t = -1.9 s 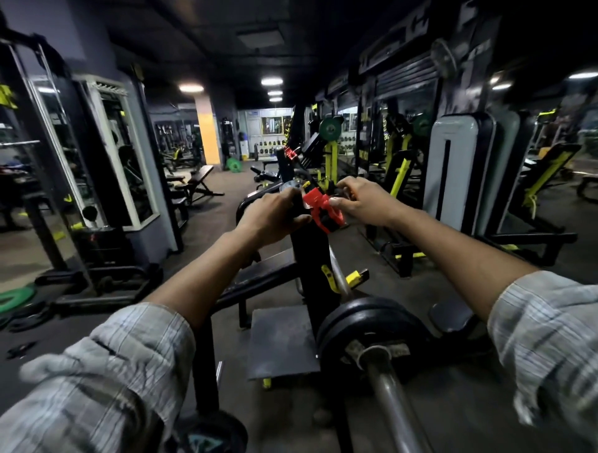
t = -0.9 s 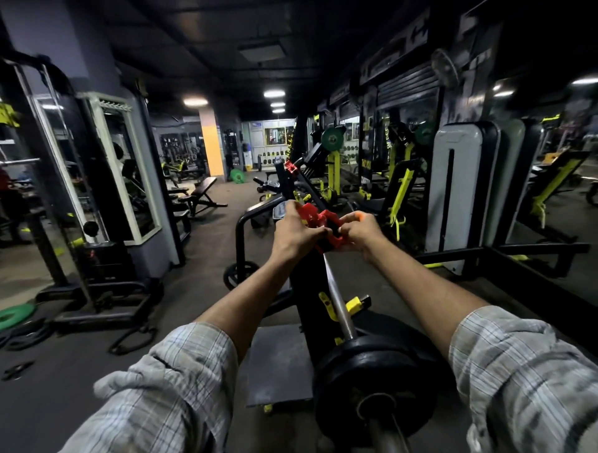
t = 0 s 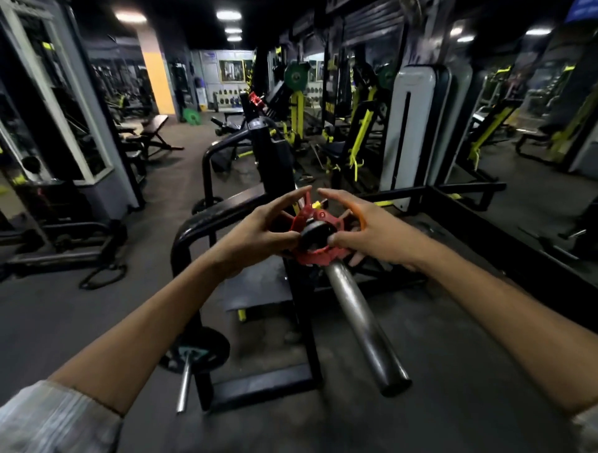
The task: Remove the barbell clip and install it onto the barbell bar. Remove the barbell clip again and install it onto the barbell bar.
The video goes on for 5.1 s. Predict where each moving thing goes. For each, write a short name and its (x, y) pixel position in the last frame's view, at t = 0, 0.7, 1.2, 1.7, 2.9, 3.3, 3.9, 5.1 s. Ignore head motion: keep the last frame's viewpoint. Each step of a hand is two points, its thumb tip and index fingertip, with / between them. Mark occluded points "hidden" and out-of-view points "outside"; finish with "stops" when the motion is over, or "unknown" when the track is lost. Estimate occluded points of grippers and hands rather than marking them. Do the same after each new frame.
red barbell clip: (317, 234) outside (431, 444) (398, 384) (340, 261) (336, 262) (332, 265) hidden
left hand: (296, 238)/(308, 191) outside/(462, 413) outside/(395, 416) (377, 398)/(368, 364) (331, 265)/(330, 271) (332, 243)/(326, 268) (317, 260)/(324, 269) outside/(18, 420)
right hand: (328, 238)/(319, 189) outside/(479, 427) outside/(444, 399) (416, 397)/(409, 344) (352, 270)/(346, 243) (342, 273)/(337, 241) (331, 284)/(326, 252) (76, 429)/(89, 382)

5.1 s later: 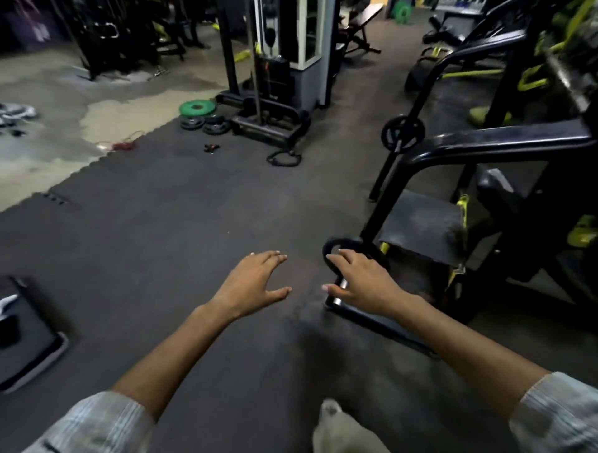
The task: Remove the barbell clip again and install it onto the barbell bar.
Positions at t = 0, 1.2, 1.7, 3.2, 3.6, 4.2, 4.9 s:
left hand: (292, 287)/(286, 253) (282, 112)/(287, 106) (326, 83)/(330, 80) (448, 48)/(459, 50) (473, 41)/(486, 41) (521, 4)/outside outside
right hand: (322, 285)/(329, 253) (294, 116)/(305, 114) (336, 84)/(345, 85) (448, 50)/(460, 54) (469, 40)/(478, 42) (512, 3)/outside outside

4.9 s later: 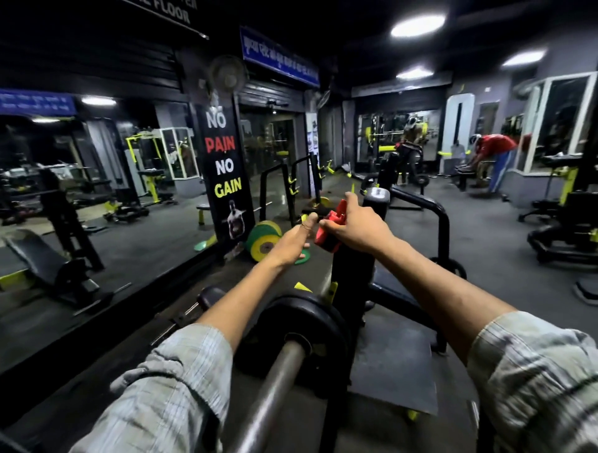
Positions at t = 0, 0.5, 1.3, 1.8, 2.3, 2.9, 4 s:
red barbell clip: (330, 229) (325, 224) (254, 310) outside outside outside (283, 343)
left hand: (314, 216)/(321, 230) (312, 211)/(331, 239) (230, 314)/(236, 299) outside outside outside (273, 330)/(273, 344)
right hand: (321, 221)/(346, 199) (313, 224)/(335, 217) (262, 304)/(264, 270) outside outside outside (284, 354)/(282, 325)

